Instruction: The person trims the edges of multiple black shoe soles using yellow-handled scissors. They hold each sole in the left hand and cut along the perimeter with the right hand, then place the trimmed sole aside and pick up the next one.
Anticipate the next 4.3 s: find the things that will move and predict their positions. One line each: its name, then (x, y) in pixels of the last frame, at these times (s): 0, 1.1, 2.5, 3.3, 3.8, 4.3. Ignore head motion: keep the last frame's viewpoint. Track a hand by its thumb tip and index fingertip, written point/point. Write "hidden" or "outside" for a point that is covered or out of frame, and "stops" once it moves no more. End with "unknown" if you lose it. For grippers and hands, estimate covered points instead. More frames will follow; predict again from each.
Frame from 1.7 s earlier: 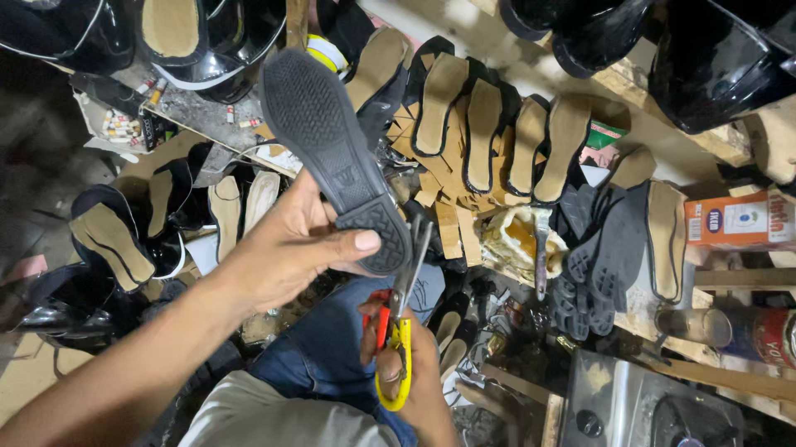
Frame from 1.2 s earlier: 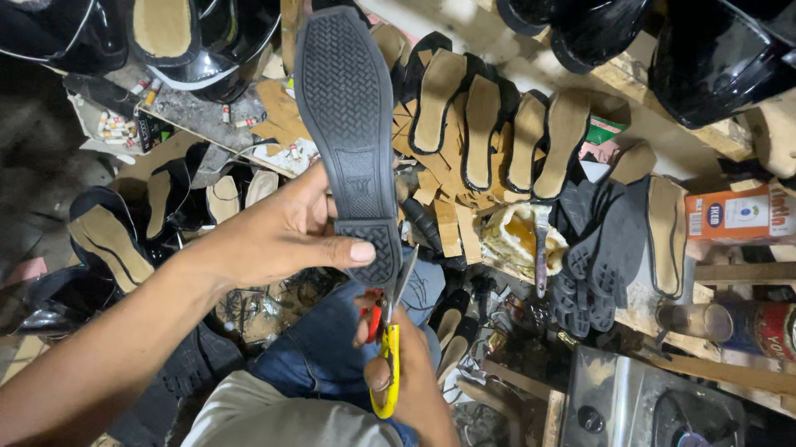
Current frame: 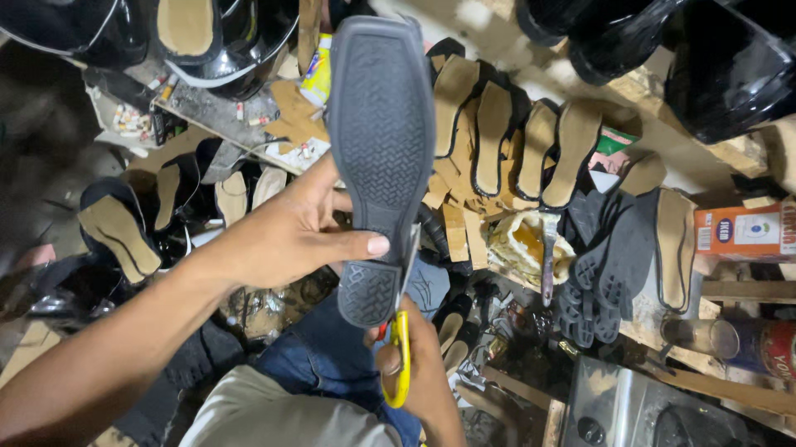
black rubber shoe sole: (379, 168) (373, 246) (350, 256) (344, 251) (334, 242) (320, 235)
left hand: (376, 247)/(385, 146) (373, 264)/(372, 184) (361, 239)/(376, 185) (365, 245)/(394, 183) (356, 250)/(395, 195) (346, 245)/(375, 204)
right hand: (383, 345)/(370, 309) (385, 330)/(375, 310) (363, 345)/(366, 315) (373, 343)/(377, 305) (405, 368)/(369, 319) (386, 352)/(368, 317)

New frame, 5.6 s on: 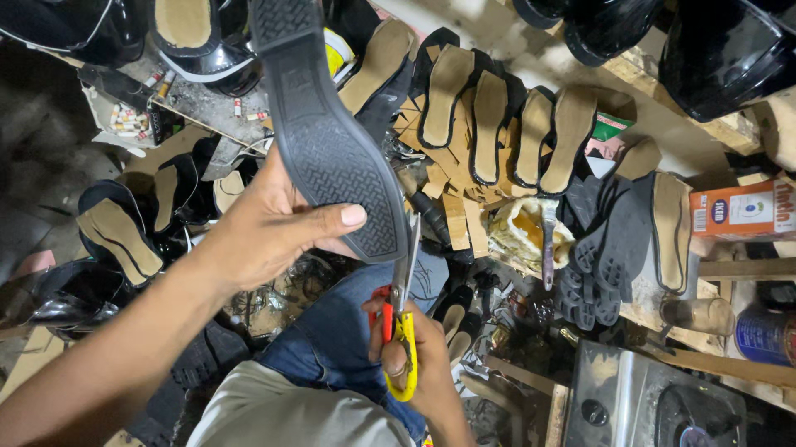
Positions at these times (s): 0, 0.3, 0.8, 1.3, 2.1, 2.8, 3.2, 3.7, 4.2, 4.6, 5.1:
black rubber shoe sole: (321, 134) (338, 133) (348, 140) (351, 147) (373, 185) (364, 245) (356, 259) (365, 286) (365, 282) (359, 258) (415, 260)
yellow and red handled scissors: (399, 305) (404, 302) (403, 303) (403, 307) (395, 300) (400, 313) (400, 285) (403, 279) (409, 273) (420, 272) (476, 294)
left hand: (355, 214)/(336, 126) (357, 224)/(355, 138) (362, 238)/(374, 150) (358, 247)/(377, 162) (364, 238)/(382, 163) (365, 232)/(368, 176) (364, 236)/(371, 185) (373, 259)/(385, 211) (370, 258)/(386, 221) (362, 271)/(388, 250) (353, 319)/(378, 299)
right hand: (385, 350)/(367, 300) (373, 334)/(376, 302) (373, 339)/(377, 298) (371, 342)/(377, 311) (382, 333)/(375, 316) (373, 331)/(368, 301) (379, 314)/(372, 298) (378, 308)/(378, 283) (385, 298)/(380, 281) (419, 303)/(386, 285) (425, 301)/(440, 283)

